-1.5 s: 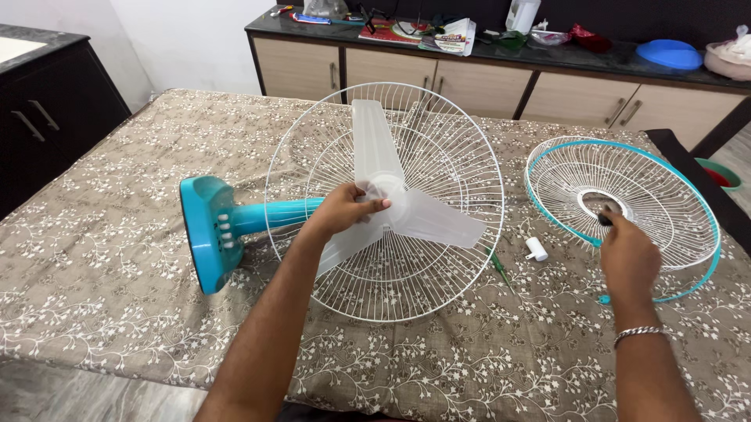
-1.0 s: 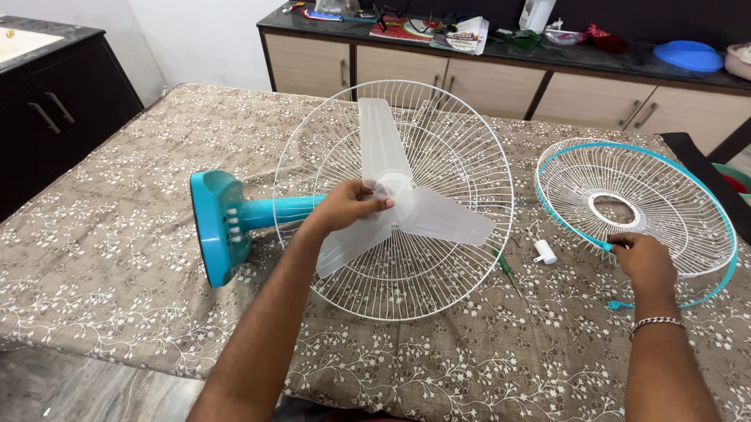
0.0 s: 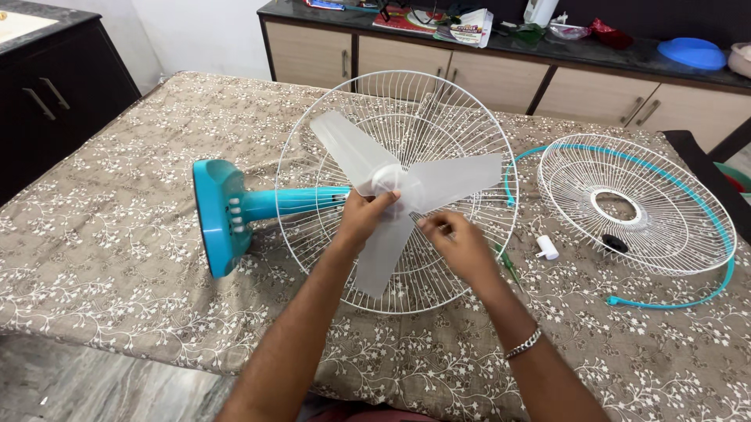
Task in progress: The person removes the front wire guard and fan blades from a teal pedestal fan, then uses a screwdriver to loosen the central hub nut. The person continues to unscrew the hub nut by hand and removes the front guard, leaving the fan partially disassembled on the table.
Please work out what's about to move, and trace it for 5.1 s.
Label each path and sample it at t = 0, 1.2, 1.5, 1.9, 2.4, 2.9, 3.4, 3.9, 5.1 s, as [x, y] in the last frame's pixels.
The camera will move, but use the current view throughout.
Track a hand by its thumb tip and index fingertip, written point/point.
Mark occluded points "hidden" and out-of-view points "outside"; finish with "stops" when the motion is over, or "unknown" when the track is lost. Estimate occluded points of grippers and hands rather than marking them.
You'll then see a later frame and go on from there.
translucent three-blade fan rotor: [395, 189] [406, 185] [486, 139] [657, 133] [636, 220] [638, 214] stops
left hand: [396, 195]/[396, 188] [293, 216]/[288, 215] [289, 217]/[315, 214] [286, 220]/[314, 215] [291, 217]/[315, 216] [332, 233]/[307, 218] [393, 226]/[392, 183] [397, 214]/[396, 182] [390, 211]/[400, 183]
right hand: [425, 226]/[435, 227] [422, 221]/[418, 217] [504, 182]/[499, 174] [648, 162]/[652, 148] [627, 215]/[632, 213] [522, 209]/[549, 201] [477, 235]/[510, 218] [394, 208]/[395, 189] [392, 197]/[397, 188]

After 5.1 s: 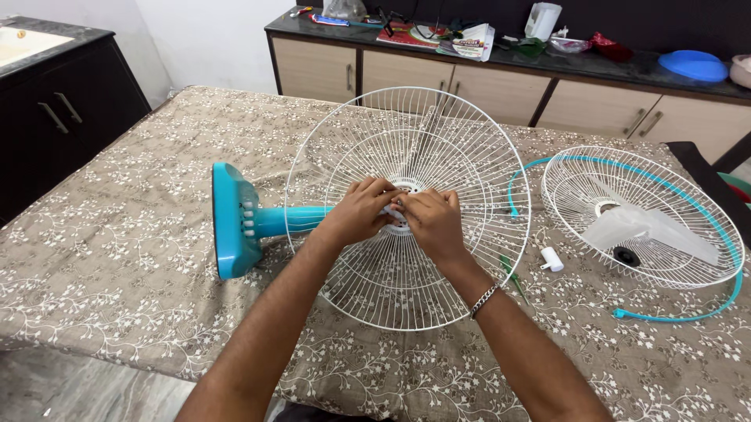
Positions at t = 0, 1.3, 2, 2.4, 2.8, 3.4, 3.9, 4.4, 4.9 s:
teal fan with white rear guard: [368, 215] [366, 217] [367, 211] [365, 209] [366, 208] [363, 210] [350, 202] [339, 192] [371, 208]
left hand: [393, 222]/[403, 195] [387, 225]/[402, 197] [391, 220]/[401, 190] [391, 220]/[401, 191] [341, 179]/[330, 157] [289, 193]/[290, 189] [282, 174]/[286, 174] [266, 165]/[271, 166] [292, 188]/[293, 178]
right hand: [396, 209]/[401, 200] [394, 215]/[396, 208] [393, 206]/[397, 196] [391, 206]/[396, 195] [389, 208]/[392, 199] [511, 217]/[527, 211] [489, 229]/[481, 227] [475, 211]/[456, 206] [525, 224]/[499, 219]

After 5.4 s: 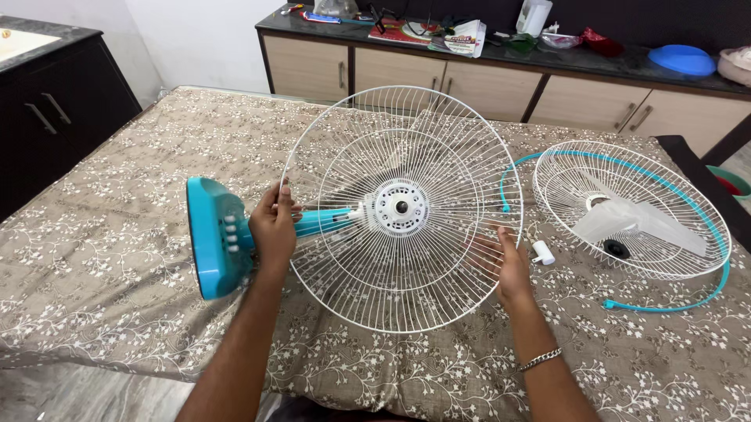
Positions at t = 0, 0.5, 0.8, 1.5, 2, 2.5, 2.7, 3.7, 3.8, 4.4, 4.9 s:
teal fan with white rear guard: [364, 212] [363, 214] [363, 216] [358, 211] [359, 212] [356, 216] [357, 217] [355, 216] [353, 216] [346, 208] [349, 197]
left hand: [286, 191]/[286, 181] [296, 192]/[278, 173] [379, 226]/[380, 192] [382, 220]/[392, 189] [387, 217]/[390, 186] [381, 229]/[394, 205] [382, 230]/[401, 203] [281, 220]/[229, 174] [248, 242]/[188, 189] [226, 204]/[196, 155] [231, 191]/[192, 148]
right hand: [506, 230]/[495, 224] [418, 223]/[428, 201] [397, 221]/[400, 208] [391, 204]/[393, 194] [387, 201]/[390, 193] [387, 211]/[391, 203] [387, 214]/[392, 205] [387, 214]/[391, 206] [385, 214]/[389, 206] [368, 209]/[373, 199] [373, 205]/[378, 195]

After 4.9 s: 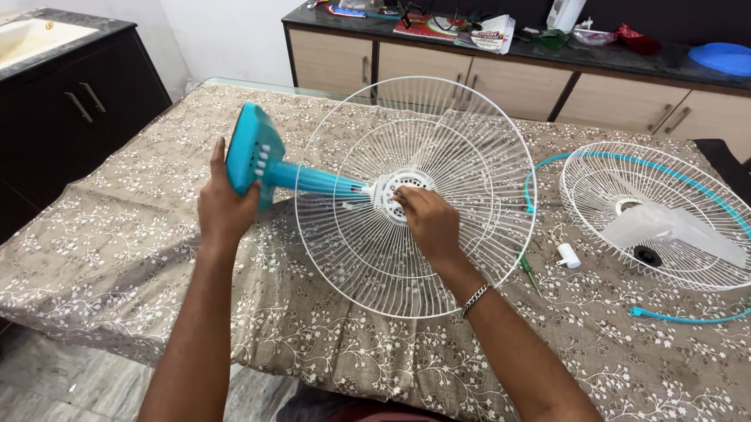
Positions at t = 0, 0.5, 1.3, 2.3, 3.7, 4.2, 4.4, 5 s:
teal fan with white rear guard: [371, 192] [374, 199] [379, 235] [398, 251] [396, 202] [391, 208] [383, 209] [389, 203]
left hand: [255, 183]/[219, 139] [208, 172]/[229, 161] [213, 210]/[234, 201] [199, 197]/[233, 212] [257, 204]/[220, 178] [299, 185]/[273, 160] [319, 171]/[306, 163] [317, 163]/[324, 165]
right hand: [395, 201]/[400, 191] [399, 205]/[404, 199] [442, 249]/[438, 240] [470, 269]/[469, 258] [431, 213]/[432, 207] [493, 203]/[529, 185] [529, 209]/[542, 207] [548, 197]/[529, 197]

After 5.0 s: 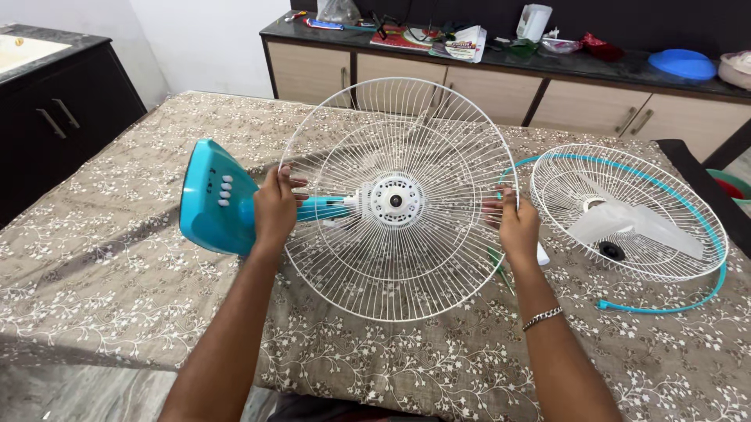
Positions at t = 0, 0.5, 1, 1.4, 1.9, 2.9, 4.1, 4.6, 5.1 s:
left hand: [285, 166]/[293, 168] [314, 190]/[304, 166] [387, 230]/[400, 191] [385, 218]/[399, 192] [377, 219]/[389, 191] [381, 222]/[386, 190] [286, 177]/[281, 159] [316, 171]/[305, 150] [409, 225]/[396, 184]
right hand: [509, 191]/[493, 192] [495, 198]/[510, 190] [399, 217]/[402, 202] [397, 204]/[398, 196] [380, 208]/[385, 201] [376, 208]/[382, 200] [494, 206]/[501, 194] [495, 217]/[507, 209] [494, 226]/[504, 217]

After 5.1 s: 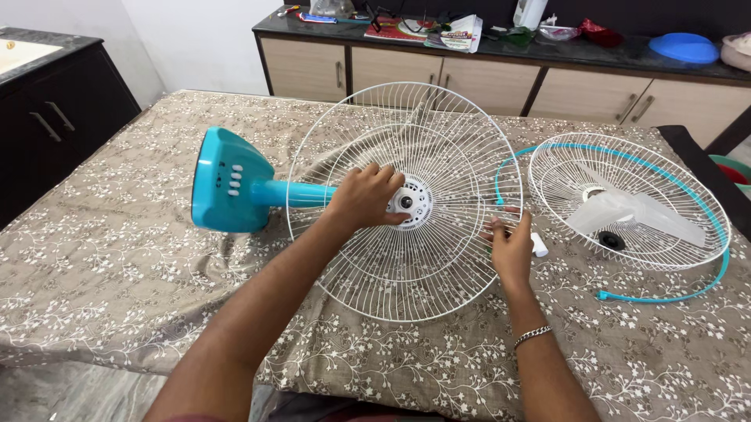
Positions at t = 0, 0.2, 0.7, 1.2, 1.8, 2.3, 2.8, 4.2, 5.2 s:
left hand: [408, 220]/[394, 179] [417, 217]/[394, 180] [417, 212]/[396, 179] [417, 210]/[401, 185] [391, 220]/[401, 183] [392, 222]/[403, 187] [389, 224]/[385, 188] [306, 164]/[280, 154] [287, 175]/[294, 171]
right hand: [494, 219]/[504, 211] [495, 219]/[504, 212] [496, 220]/[502, 212] [498, 217]/[500, 211] [496, 218]/[501, 211] [495, 216]/[500, 210] [506, 205]/[501, 203] [510, 190]/[497, 189] [488, 190]/[515, 178]

